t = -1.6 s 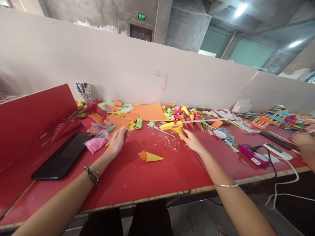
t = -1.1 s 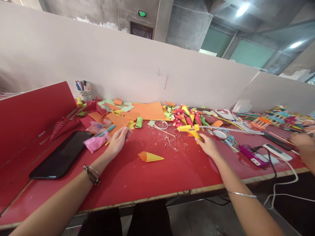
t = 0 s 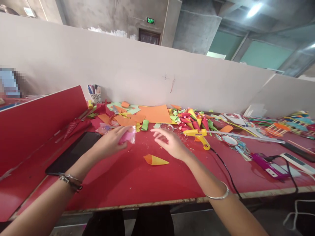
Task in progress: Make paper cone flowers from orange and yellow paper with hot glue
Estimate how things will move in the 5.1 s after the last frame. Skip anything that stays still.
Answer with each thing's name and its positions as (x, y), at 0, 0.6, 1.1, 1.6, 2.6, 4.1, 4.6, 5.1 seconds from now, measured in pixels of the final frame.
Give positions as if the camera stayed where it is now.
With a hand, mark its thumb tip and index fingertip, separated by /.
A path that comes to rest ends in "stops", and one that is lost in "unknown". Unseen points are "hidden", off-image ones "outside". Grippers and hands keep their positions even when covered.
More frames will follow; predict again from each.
plastic bag of pink clay: (127, 136) (141, 140) (144, 142) (143, 148) (136, 136) (132, 143) (132, 143) (137, 140)
left hand: (126, 141)/(132, 128) (139, 146)/(146, 133) (141, 150)/(148, 134) (142, 154)/(148, 135) (135, 142)/(136, 127) (68, 161)/(66, 143) (143, 148)/(146, 138) (142, 136)/(143, 135)
right hand: (157, 140)/(151, 132) (147, 141)/(148, 139) (151, 142)/(149, 142) (145, 149)/(143, 150) (165, 128)/(162, 138) (155, 136)/(151, 133) (158, 133)/(158, 139) (156, 135)/(156, 142)

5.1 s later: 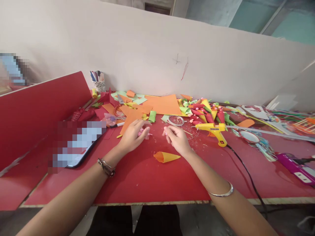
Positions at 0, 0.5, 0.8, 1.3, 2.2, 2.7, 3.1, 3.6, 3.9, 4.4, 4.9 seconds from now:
plastic bag of pink clay: (144, 133) (144, 136) (144, 135) (144, 135) (135, 134) stops
yellow and orange paper cone: (166, 157) (166, 157) (166, 157) (166, 157) (166, 157) (166, 157) (166, 157) (165, 152) (158, 140) (154, 142) (150, 136)
left hand: (149, 129)/(151, 127) (153, 132)/(155, 133) (152, 132)/(155, 133) (153, 132)/(155, 135) (154, 134)/(155, 139) (158, 142)/(158, 143) (163, 167)/(170, 151) (162, 159)/(169, 153) (162, 145)/(164, 142) (164, 145)/(158, 143) (163, 141)/(155, 135)
right hand: (166, 129)/(164, 136) (164, 130)/(163, 135) (167, 126)/(161, 123) (165, 127)/(161, 127) (165, 127)/(165, 128) (166, 126)/(165, 127) (170, 124)/(171, 126) (168, 125)/(168, 125) (169, 125)/(167, 124) (165, 128)/(161, 126) (168, 126)/(163, 123)

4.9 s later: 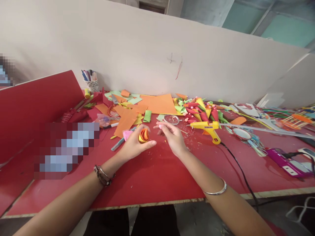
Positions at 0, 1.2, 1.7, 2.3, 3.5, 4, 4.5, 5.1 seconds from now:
yellow and orange paper cone: (144, 136) (147, 138) (148, 139) (148, 138) (148, 139) (147, 139) (148, 141) (149, 143)
pink clay ball: (161, 127) (153, 131) (154, 132) (156, 132) (156, 134) (155, 132) (155, 132) (154, 135)
left hand: (157, 141)/(149, 135) (155, 143)/(149, 139) (154, 143)/(150, 135) (156, 144)/(152, 134) (153, 143)/(149, 140) (153, 142)/(149, 138) (157, 147)/(154, 142) (158, 152)/(155, 146)
right hand: (162, 125)/(157, 123) (156, 131)/(150, 128) (155, 134)/(150, 129) (158, 130)/(153, 131) (154, 135)/(151, 124) (156, 133)/(151, 124) (155, 135)/(148, 129) (155, 135)/(147, 135)

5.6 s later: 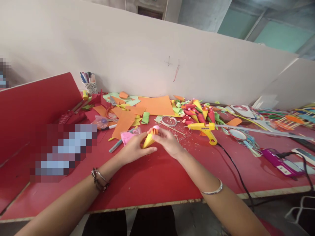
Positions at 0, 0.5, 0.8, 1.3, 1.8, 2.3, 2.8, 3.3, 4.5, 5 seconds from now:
plastic bag of pink clay: (128, 137) (136, 136) (139, 134) (142, 134) (143, 134) (138, 131) (142, 134) stops
yellow and orange paper cone: (149, 139) (156, 147) stops
left hand: (157, 149)/(154, 140) (140, 141)/(135, 131) (141, 138)/(139, 129) (144, 137)/(145, 127) (143, 138)/(145, 130) (141, 134)/(139, 128) (143, 137)/(142, 129) stops
right hand: (153, 136)/(150, 132) (154, 135)/(157, 126) (155, 134)/(155, 126) (153, 136)/(150, 128) (153, 135)/(149, 130) (168, 122)/(165, 122) (158, 128)/(153, 127) (157, 130)/(153, 134) (153, 133)/(149, 135) (154, 132)/(150, 133)

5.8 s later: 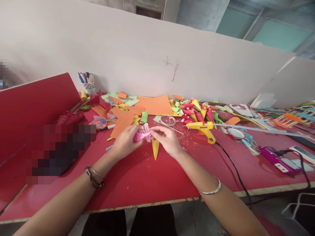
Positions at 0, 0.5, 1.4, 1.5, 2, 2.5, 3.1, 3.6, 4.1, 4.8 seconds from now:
plastic bag of pink clay: (142, 134) (142, 135) (137, 135) (138, 134) (131, 137) (131, 137) (131, 137) (131, 137) (131, 137) (137, 133)
yellow and orange paper cone: (155, 147) (155, 147) (155, 147) (155, 147) (157, 146) (152, 134) (150, 131) (150, 129) (148, 127) (156, 140)
pink clay ball: (155, 133) (155, 133) (155, 133) (155, 133) (155, 134) (158, 126) (153, 120) (153, 119) (149, 117) (154, 126)
small pink clay ball: hidden hidden (162, 124) (162, 123) (162, 123) (162, 123) (154, 128) (153, 126) (152, 127) (155, 130)
left hand: (141, 138)/(143, 130) (141, 139)/(144, 131) (136, 138)/(134, 124) (139, 138)/(137, 124) (160, 147)/(150, 136) (152, 138)/(151, 136) (155, 135)/(154, 129) (155, 134)/(154, 130) (153, 133)/(152, 130) (143, 134)/(134, 130)
right hand: (152, 133)/(149, 130) (151, 134)/(150, 133) (162, 124)/(158, 125) (161, 123)/(159, 129) (163, 124)/(160, 122) (162, 123)/(163, 120) (156, 131)/(152, 129) (156, 131)/(152, 126) (156, 131)/(157, 117) (156, 132)/(157, 134)

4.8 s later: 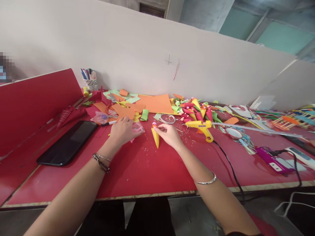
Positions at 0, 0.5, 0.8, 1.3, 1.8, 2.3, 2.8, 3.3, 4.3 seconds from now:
plastic bag of pink clay: (137, 129) (146, 127) (146, 129) (146, 129) (137, 123) (131, 130) stops
yellow and orange paper cone: (156, 136) (159, 140) (159, 140) (159, 140) (159, 140) (159, 140) (153, 132) (151, 124) (153, 123)
pink clay ball: (154, 123) hidden hidden hidden (154, 126) (155, 126) (155, 125) (155, 116) (158, 112)
small pink clay ball: (155, 127) hidden hidden hidden (155, 128) (155, 125) (155, 122) (154, 119) (157, 117)
left hand: (143, 131)/(134, 126) (145, 131)/(146, 124) (145, 132)/(147, 126) (146, 132)/(147, 127) (137, 126)/(135, 118) (158, 139)/(163, 132) (153, 139)/(151, 133) (147, 132)/(148, 129) (156, 130)/(151, 134)
right hand: (155, 129)/(156, 131) (155, 127)/(152, 126) (153, 130)/(149, 127) (153, 131)/(151, 132) (163, 119)/(162, 119) (163, 120)/(160, 118) (163, 121)/(162, 118) (167, 118)/(165, 116) (161, 121)/(160, 120)

